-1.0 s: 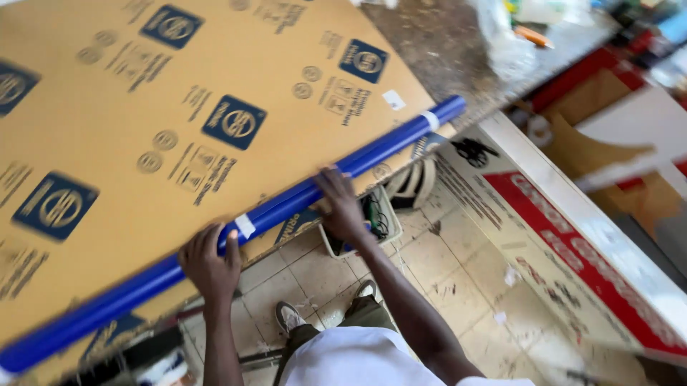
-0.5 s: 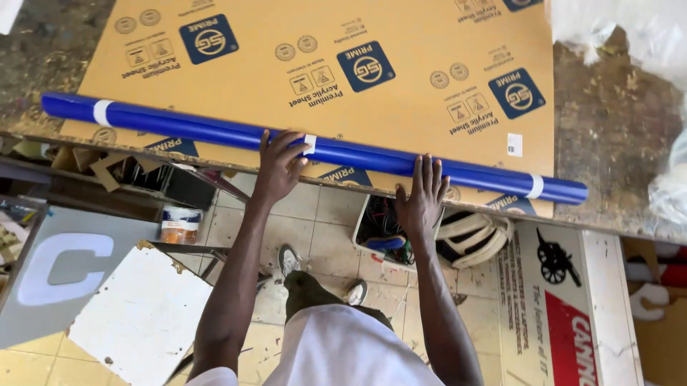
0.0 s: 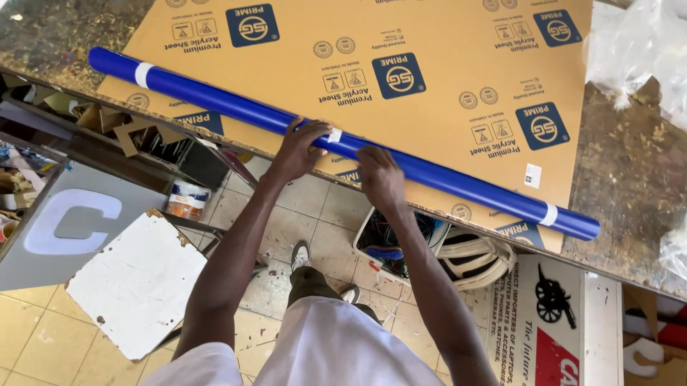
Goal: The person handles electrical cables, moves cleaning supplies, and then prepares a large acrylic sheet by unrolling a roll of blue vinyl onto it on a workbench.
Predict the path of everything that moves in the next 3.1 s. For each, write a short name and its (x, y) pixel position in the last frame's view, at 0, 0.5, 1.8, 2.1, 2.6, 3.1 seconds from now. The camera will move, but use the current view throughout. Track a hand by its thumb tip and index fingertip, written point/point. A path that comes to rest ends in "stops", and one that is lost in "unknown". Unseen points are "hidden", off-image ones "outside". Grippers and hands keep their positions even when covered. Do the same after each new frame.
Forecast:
blue vinyl roll: (339, 140) (333, 135) stops
left hand: (330, 151)/(332, 133) (328, 144)/(332, 117) stops
right hand: (354, 162)/(354, 154) (337, 134)/(340, 137) (332, 133)/(338, 138) (332, 131)/(336, 137) (335, 136)/(337, 139) (339, 136)/(340, 134)

